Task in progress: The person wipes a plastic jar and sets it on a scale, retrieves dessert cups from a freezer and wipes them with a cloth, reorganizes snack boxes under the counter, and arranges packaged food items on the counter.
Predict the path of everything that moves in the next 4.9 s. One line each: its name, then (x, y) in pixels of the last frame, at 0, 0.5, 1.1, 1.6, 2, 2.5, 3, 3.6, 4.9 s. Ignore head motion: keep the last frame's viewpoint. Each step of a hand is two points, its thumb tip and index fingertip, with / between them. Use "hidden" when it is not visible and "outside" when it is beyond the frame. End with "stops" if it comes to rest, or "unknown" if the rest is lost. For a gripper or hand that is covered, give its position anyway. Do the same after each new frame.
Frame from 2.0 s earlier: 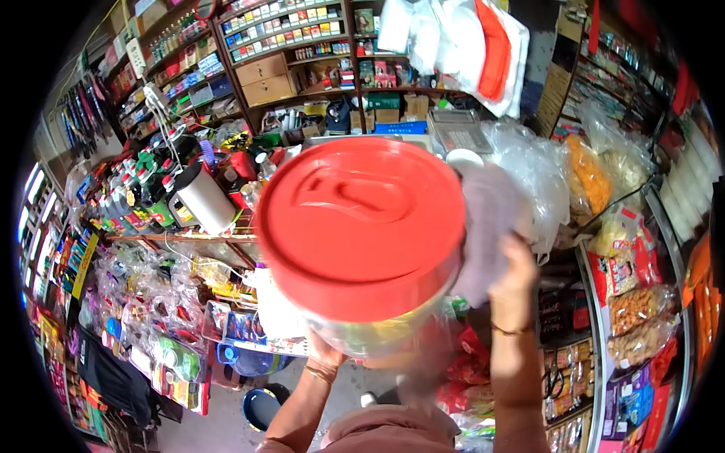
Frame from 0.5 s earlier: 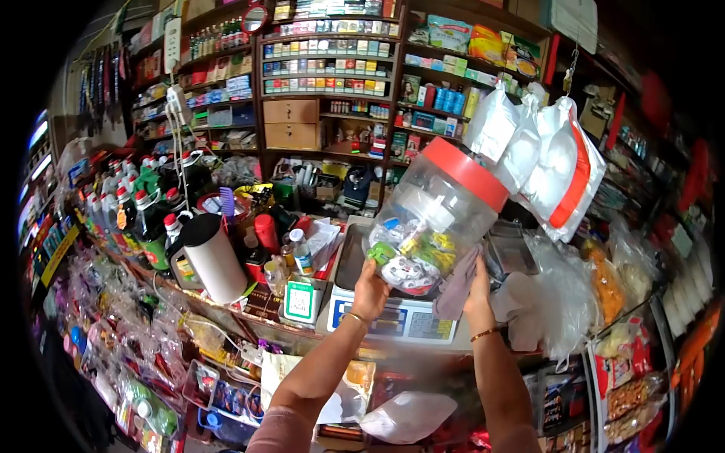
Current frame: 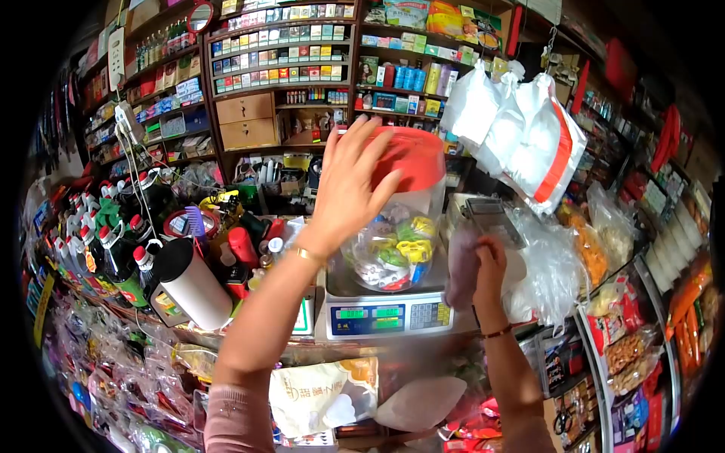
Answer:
clear plastic jar with red lid: (394, 210) (399, 214) (398, 215) (401, 213) (400, 215) (405, 215) (407, 216) (415, 217) (404, 201)
grey-purple cloth: (461, 264) (400, 276) (437, 267) (444, 239) (383, 283) (379, 275) (376, 267) (409, 166) hidden
left hand: (392, 172)/(386, 134) (423, 190)/(412, 159) (422, 191)/(416, 161) (444, 191)/(427, 162) (468, 191)/(429, 182) (441, 196)/(417, 167) (461, 196)/(418, 185) (426, 209)/(422, 175) (437, 188)/(436, 177)
right hand: (477, 252)/(479, 239) (386, 284)/(392, 267) (436, 239)/(447, 223) (419, 250)/(430, 232) (400, 286)/(384, 283) (449, 234)/(435, 230) (366, 285)/(367, 272) (412, 161)/(391, 146) (362, 267)/(360, 261)

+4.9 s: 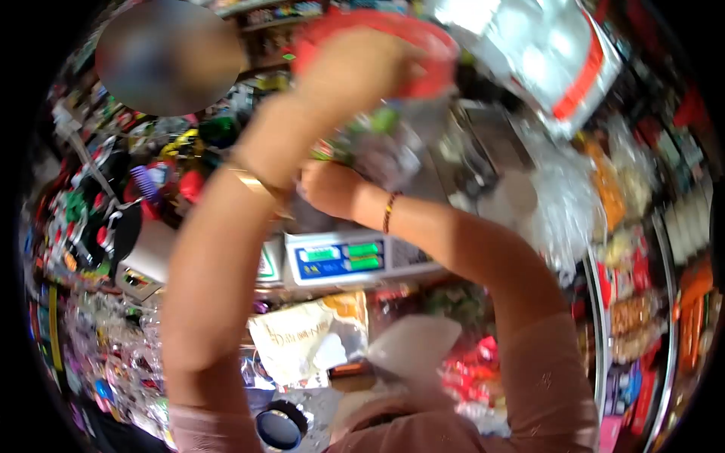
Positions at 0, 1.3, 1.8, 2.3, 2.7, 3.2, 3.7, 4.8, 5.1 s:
grey-purple cloth: hidden hidden (467, 409) (454, 422) (481, 399) (525, 350) (519, 355) hidden hidden
clear plastic wrapper scrap: hidden hidden (510, 275) (510, 275) (510, 275) (510, 275) (505, 276) (535, 131) hidden
small pink wrapper: hidden hidden hidden (491, 281) (504, 289) hidden hidden hidden hidden
left hand: (407, 78)/(408, 63) (498, 297)/(499, 287) (491, 291)/(490, 288) (490, 279)/(488, 276) (501, 285)/(502, 286) (518, 292)/(519, 284) (512, 278)/(506, 286) (531, 163)/(528, 158) (539, 174)/(541, 167)
right hand: (322, 193)/(319, 186) (521, 370)/(516, 376) (463, 399)/(462, 405) (450, 414)/(451, 420) (479, 394)/(482, 399) (533, 349)/(524, 344) (527, 354)/(518, 349) (550, 362)/(541, 356) (559, 349)/(549, 338)

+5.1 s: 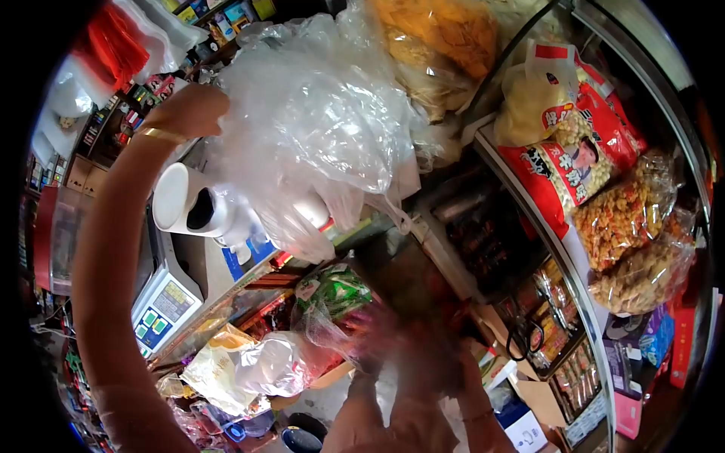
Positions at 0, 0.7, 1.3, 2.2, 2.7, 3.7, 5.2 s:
grey-purple cloth: hidden (436, 334) (422, 251) (423, 231) (414, 237) (396, 250) (399, 266)
pink plastic string: hidden hidden (372, 259) hidden hidden (372, 263) (369, 324)
left hand: (210, 130)/(213, 116) (430, 233)/(425, 227) (356, 261)/(360, 274) (410, 224)/(407, 226) (416, 222)/(415, 223) (387, 277)/(396, 276) (370, 350)/(379, 349)
right hand: (455, 354)/(445, 329) (447, 332)/(442, 318) (433, 265)/(430, 246) (424, 249)/(419, 234) (423, 252)/(422, 237) (403, 260)/(394, 255) (397, 281)/(400, 271)

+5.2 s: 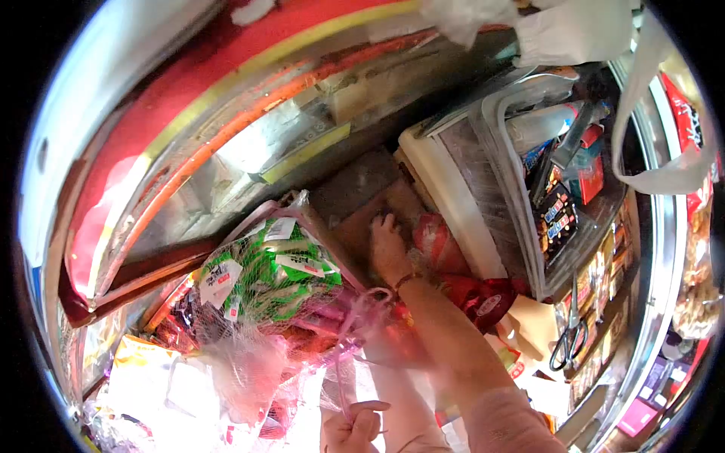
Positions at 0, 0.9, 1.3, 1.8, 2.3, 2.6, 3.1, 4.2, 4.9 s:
grey-purple cloth: (379, 217) (343, 213) (343, 214) (360, 228) (377, 223) (377, 223) (377, 223) (402, 216) (340, 218)
clear bag of yellow jelly cups: (422, 268) (422, 268) (422, 268) (422, 268) (422, 268) (393, 275) (381, 275) (391, 267) (391, 267)
pink plastic string: (349, 345) (316, 359) (314, 358) (310, 361) (318, 367) (315, 370) (317, 371) (297, 372) (302, 366)
left hand: (364, 406)/(379, 399) (362, 406)/(377, 402) (367, 402)/(379, 396) (364, 407)/(377, 403) (375, 415)/(390, 413) (370, 414)/(386, 413) (366, 418)/(384, 417) (357, 404)/(375, 404) (374, 389)/(386, 386)
right hand: (375, 242)/(379, 225) (339, 228)/(334, 209) (354, 221)/(344, 213) (356, 246)/(341, 221) (396, 279)/(380, 259) (405, 278)/(387, 254) (401, 279)/(383, 256) (397, 230)/(397, 214) (338, 229)/(332, 213)

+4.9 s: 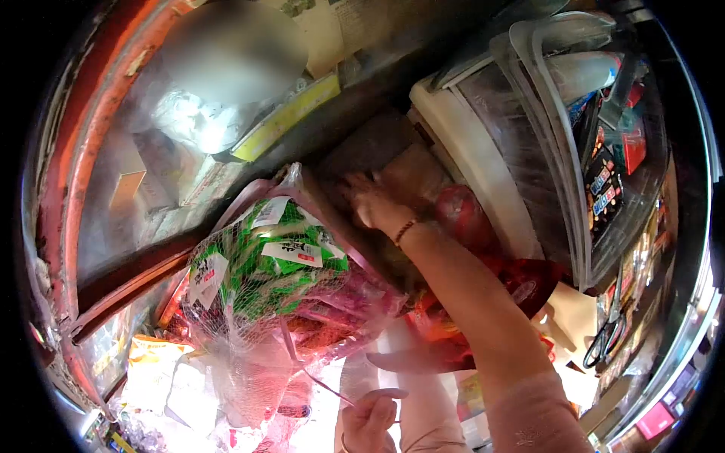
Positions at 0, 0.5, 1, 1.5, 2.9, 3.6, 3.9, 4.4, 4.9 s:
grey-purple cloth: (349, 190) (369, 148) (388, 131) (374, 157) hidden hidden hidden hidden hidden
clear bag of yellow jelly cups: (397, 263) (397, 263) (397, 263) (397, 263) outside outside outside outside outside
pink plastic string: (304, 368) (314, 356) (321, 352) (341, 370) hidden hidden hidden outside outside
left hand: (384, 395)/(399, 389) (381, 385)/(397, 382) (387, 387)/(402, 381) (389, 411)/(406, 406) outside outside outside outside outside
right hand: (348, 204)/(340, 186) (369, 167)/(360, 154) (393, 145)/(381, 129) (432, 245)/(394, 222) unknown

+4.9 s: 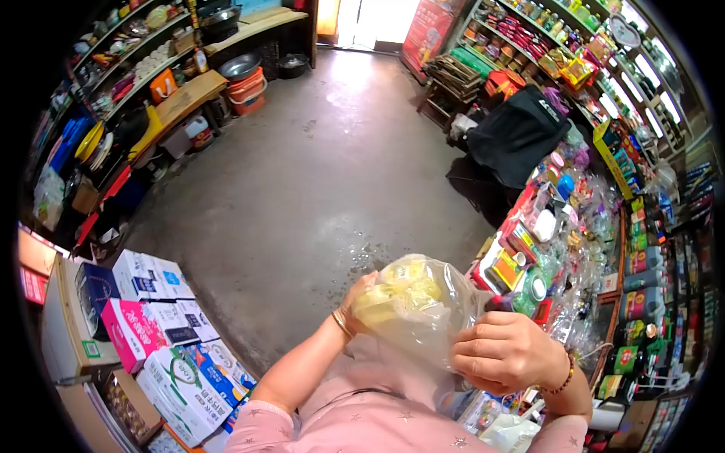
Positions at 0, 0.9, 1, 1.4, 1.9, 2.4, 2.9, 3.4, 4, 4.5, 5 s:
clear bag of yellow jelly cups: (417, 304) (440, 247) (446, 257) (456, 313) (438, 313) (428, 332) (425, 333) (428, 335) (429, 333) (436, 318) (436, 335)
yellow jelly cup with label: hidden (430, 211) (436, 221) (469, 268) (533, 362) (530, 425) (529, 429) (545, 394) (543, 375) (538, 353) (508, 367)
pink plastic string: (341, 286) (406, 184) (421, 193) (452, 227) hidden hidden hidden hidden hidden hidden (463, 265)
left hand: (380, 269)/(413, 275) (412, 192)/(433, 218) (421, 196)/(442, 225) (455, 243)/(468, 268) (454, 263)/(464, 287) (453, 279)/(464, 301) (451, 279)/(461, 304) (455, 276)/(465, 302) (457, 275)/(466, 300) (460, 267)/(470, 293) (459, 275)/(463, 300)
right hand: (471, 370)/(457, 356) (482, 237)/(483, 228) (494, 244)/(491, 241) (482, 285)/(482, 282) (545, 370)/(548, 373) (548, 424)/(546, 422) (550, 422)/(545, 418) (552, 412)/(561, 408) (544, 393)/(551, 394) (537, 370)/(553, 368) (519, 367)/(520, 362)

